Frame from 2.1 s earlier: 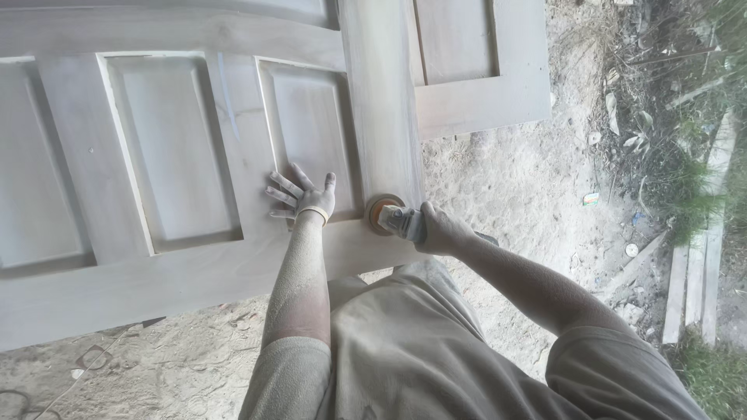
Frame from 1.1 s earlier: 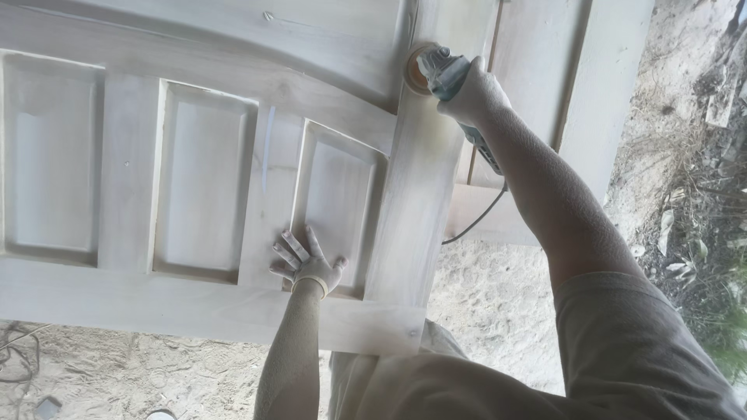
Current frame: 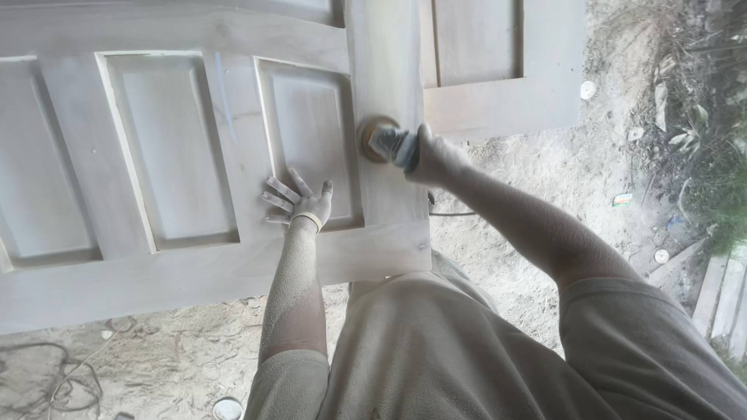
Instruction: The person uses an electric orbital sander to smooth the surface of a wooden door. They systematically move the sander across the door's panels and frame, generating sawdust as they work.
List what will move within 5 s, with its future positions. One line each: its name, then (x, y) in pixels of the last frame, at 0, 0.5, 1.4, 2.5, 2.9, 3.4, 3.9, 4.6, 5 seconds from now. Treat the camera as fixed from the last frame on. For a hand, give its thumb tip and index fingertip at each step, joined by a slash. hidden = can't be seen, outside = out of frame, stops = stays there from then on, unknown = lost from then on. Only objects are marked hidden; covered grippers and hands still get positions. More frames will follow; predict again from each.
teal corded sander with orange disc: (407, 150) (409, 214) (425, 227) (452, 107) (448, 238) (451, 63) outside (446, 96) (465, 183)
left hand: (331, 181)/(288, 171) (325, 186)/(288, 176) (339, 181)/(283, 178) (359, 177)/(310, 173) (369, 185)/(314, 170) (374, 216)/(308, 173) (359, 219)/(294, 180) (366, 217)/(304, 186) (373, 147)/(333, 140)
right hand: (415, 171)/(422, 142) (410, 228)/(416, 201) (429, 244)/(431, 213) (449, 129)/(465, 101) (446, 243)/(453, 211) (447, 85)/(471, 52) outside (437, 118)/(459, 85) (465, 198)/(476, 180)

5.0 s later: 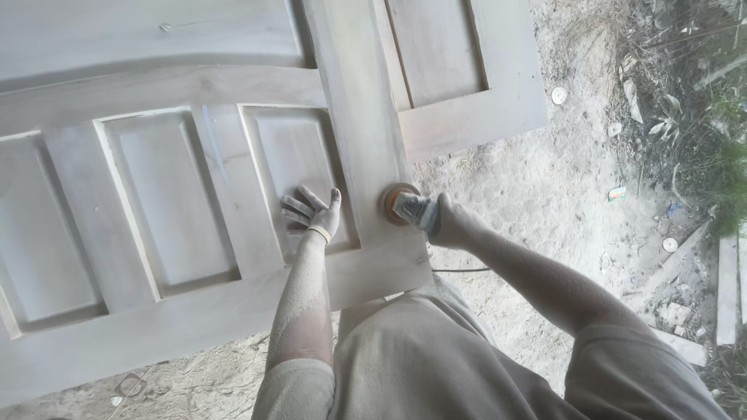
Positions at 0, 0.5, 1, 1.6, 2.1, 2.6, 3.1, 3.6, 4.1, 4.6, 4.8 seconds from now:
teal corded sander with orange disc: (430, 217) (422, 197) (355, 62) (348, 47) (378, 217) (404, 188) (418, 36) outside (469, 126) (418, 294) (381, 327)
left hand: (338, 193)/(299, 190) (357, 206)/(339, 179) (319, 245)/(296, 220) (304, 251)/(282, 227) (291, 202)/(272, 177) (274, 169)/(280, 161) (295, 205)/(265, 173) (305, 213)/(276, 185) (311, 188)/(280, 162) (307, 269)/(288, 242) (273, 319)/(245, 296)
right hand: (431, 233)/(441, 212) (426, 213)/(433, 189) (345, 82)/(369, 43) (337, 65)/(370, 17) (384, 235)/(390, 193) (409, 206)/(417, 175) (407, 60)/(436, 20) outside (466, 148)/(484, 115) (421, 317)/(431, 279) (385, 341)/(392, 315)

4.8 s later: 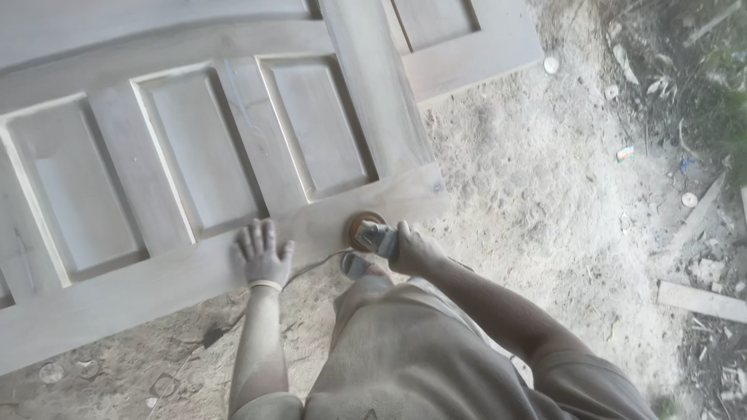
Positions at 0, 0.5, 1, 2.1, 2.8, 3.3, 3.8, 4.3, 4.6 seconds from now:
teal corded sander with orange disc: (393, 245) (457, 224) (386, 257) (245, 313) (395, 280) (478, 254) (418, 252) (349, 261) (278, 274)
left hand: (290, 243)/(266, 220) (250, 276)/(201, 284) (319, 269)/(279, 249) (288, 317)/(258, 306) (432, 285)/(395, 268) (367, 294)/(349, 269) (248, 310)/(218, 282) (243, 322)/(203, 307) (232, 316)/(187, 309)
right hand: (397, 257)/(404, 235) (440, 230)/(474, 204) (366, 264)/(397, 236) (235, 335)/(256, 298) (383, 297)/(404, 263) (460, 254)/(495, 234) (396, 256)/(435, 227) (337, 273)/(365, 242) (276, 293)/(294, 257)

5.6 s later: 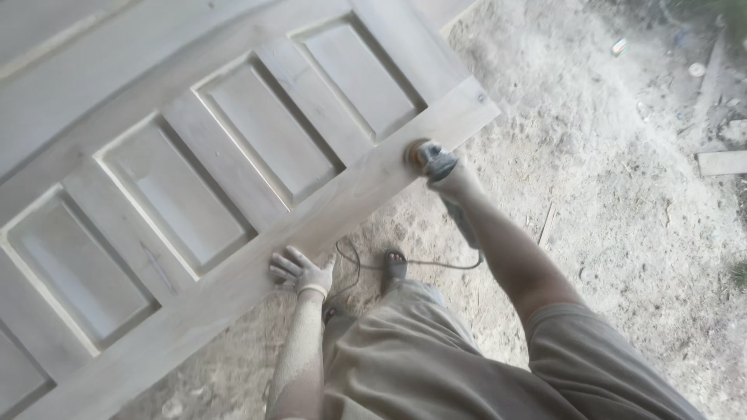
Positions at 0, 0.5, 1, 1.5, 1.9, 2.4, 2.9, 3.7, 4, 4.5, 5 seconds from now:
teal corded sander with orange disc: (445, 181) (504, 138) (411, 225) (275, 291) (210, 326) (301, 274) (375, 237) (284, 293) (206, 345) outside (181, 352)
left hand: (333, 254)/(286, 248) (339, 246)/(291, 252) (335, 280)/(312, 253) (186, 347)/(152, 337) (149, 354)/(118, 353) (247, 312)/(212, 299) (314, 296)/(281, 273) (321, 289)/(303, 275) (243, 336)/(222, 322) (149, 403)/(136, 395) (222, 355)/(199, 340)
right hand: (430, 188)/(449, 170) (484, 137)/(498, 117) (395, 240)/(420, 202) (265, 308)/(285, 271) (214, 347)/(223, 311) (289, 293)/(308, 262) (359, 247)/(385, 217) (254, 313)/(285, 274) (173, 372)/(206, 328) outside/(92, 413) (169, 375)/(188, 336)

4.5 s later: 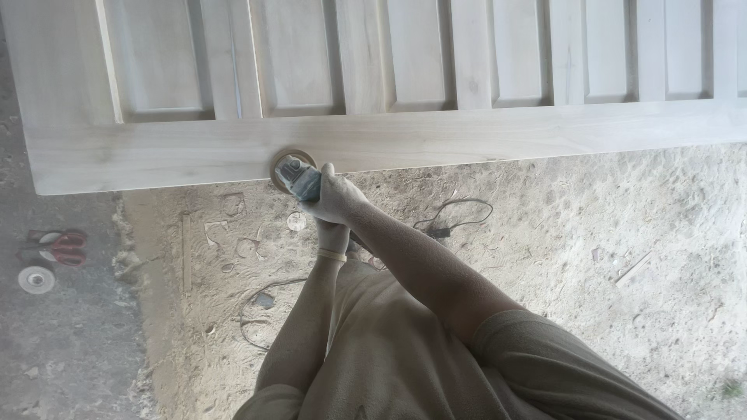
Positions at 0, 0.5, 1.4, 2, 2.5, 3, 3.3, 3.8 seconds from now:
teal corded sander with orange disc: (313, 191) (422, 181) (602, 192) (521, 180) (396, 158) (256, 121) (302, 123) (412, 145)
left hand: (355, 202)/(335, 190) (459, 205)/(430, 183) (504, 212)/(494, 186) (365, 193)/(353, 157) (246, 183)/(215, 152) (227, 191)/(191, 171) (234, 164)/(196, 143) (349, 145)/(322, 112)
right hand: (301, 207)/(326, 175) (409, 191)/(437, 172) (588, 182)/(621, 180) (507, 176)/(542, 167) (375, 155)/(420, 141) (234, 129)/(271, 105) (283, 131)/(318, 112) (394, 146)/(432, 138)

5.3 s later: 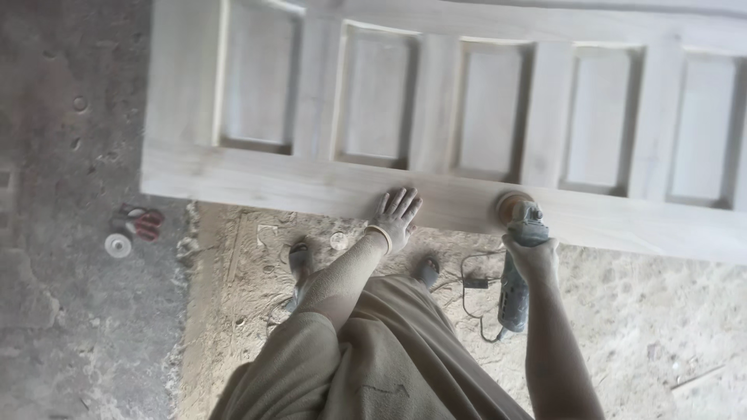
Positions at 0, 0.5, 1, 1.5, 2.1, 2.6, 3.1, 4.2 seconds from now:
teal corded sander with orange disc: (522, 251) (391, 240) (305, 221) (298, 219) (329, 223) (384, 237) (497, 244) (348, 217)
left hand: (415, 225)/(419, 197) (266, 214)/(243, 183) (338, 258)/(335, 238) (338, 231)/(318, 207) (359, 250)/(345, 223) (379, 267)/(377, 263) (315, 219)/(287, 182) (252, 182)/(237, 158)
right hand: (504, 239)/(549, 240) (367, 237)/(407, 224) (280, 234)/(308, 208) (267, 227)/(301, 200) (302, 234)/(335, 213) (362, 232)/(402, 221) (480, 227)/(507, 230) (326, 226)/(365, 217)

